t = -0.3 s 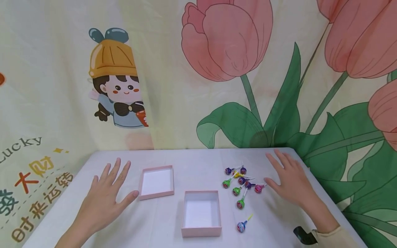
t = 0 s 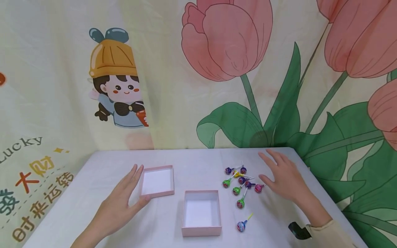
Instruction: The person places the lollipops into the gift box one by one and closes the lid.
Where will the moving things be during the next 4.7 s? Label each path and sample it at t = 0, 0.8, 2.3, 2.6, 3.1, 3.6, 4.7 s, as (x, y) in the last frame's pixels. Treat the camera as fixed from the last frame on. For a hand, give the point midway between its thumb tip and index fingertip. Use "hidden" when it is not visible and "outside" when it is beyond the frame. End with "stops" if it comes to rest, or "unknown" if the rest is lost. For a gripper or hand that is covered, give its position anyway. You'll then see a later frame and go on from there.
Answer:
green lollipop: (227, 183) (227, 183) (227, 182) (226, 182) (225, 181) (220, 177) (199, 189)
left hand: (139, 179) (169, 193) (177, 203) stops
right hand: (248, 163) (228, 166) (215, 182) (214, 182) (213, 182) (209, 179) (188, 190)

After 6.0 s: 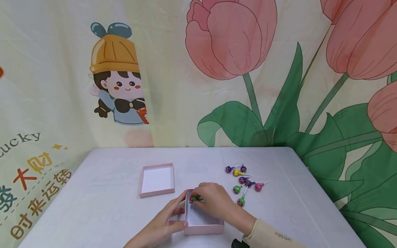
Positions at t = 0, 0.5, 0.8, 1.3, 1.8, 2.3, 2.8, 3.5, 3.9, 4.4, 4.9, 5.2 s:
right hand: (182, 197) (181, 198) (181, 199) (181, 199) (182, 200) (190, 194) (208, 175) (219, 165) (218, 166) (217, 169) (217, 167) (214, 166)

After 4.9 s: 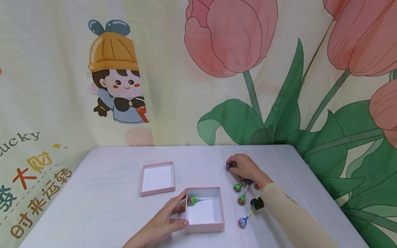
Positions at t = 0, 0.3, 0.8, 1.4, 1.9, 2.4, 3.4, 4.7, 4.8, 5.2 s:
purple lollipop: (229, 166) (226, 163) (224, 164) (218, 170) (214, 175) (207, 183) (197, 195) (193, 204) stops
right hand: (217, 166) (215, 164) (211, 166) (206, 171) (202, 176) (196, 183) (186, 194) (181, 203) stops

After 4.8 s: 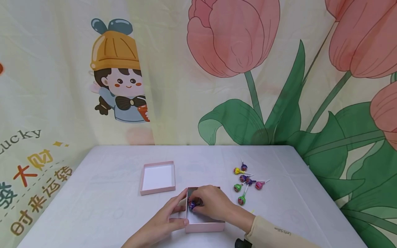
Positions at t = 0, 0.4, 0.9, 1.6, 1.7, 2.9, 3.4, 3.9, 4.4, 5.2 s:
right hand: (181, 203) (180, 204) (180, 204) (186, 200) (190, 197) (231, 167) stops

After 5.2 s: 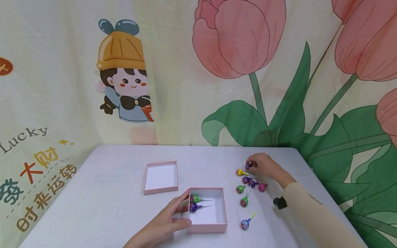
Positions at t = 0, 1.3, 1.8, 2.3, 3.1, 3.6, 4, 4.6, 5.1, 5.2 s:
purple lollipop: (248, 165) (220, 174) (210, 186) (203, 194) (196, 208) (195, 211) (195, 213) stops
right hand: (236, 167) (208, 175) (199, 186) (192, 193) (185, 207) (184, 210) (183, 211) stops

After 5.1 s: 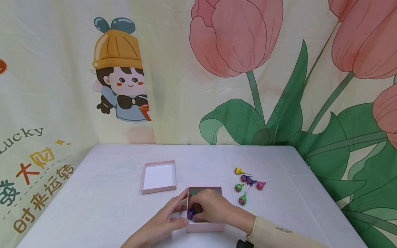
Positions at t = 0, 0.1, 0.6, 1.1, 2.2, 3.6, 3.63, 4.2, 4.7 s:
yellow lollipop: (238, 171) (238, 171) (238, 171) (238, 171) (238, 171) (235, 168) (235, 167) (221, 169) (211, 178)
right hand: (180, 212) (180, 212) (186, 204) (206, 177) (226, 168) (223, 169) (223, 168) (210, 171) (201, 179)

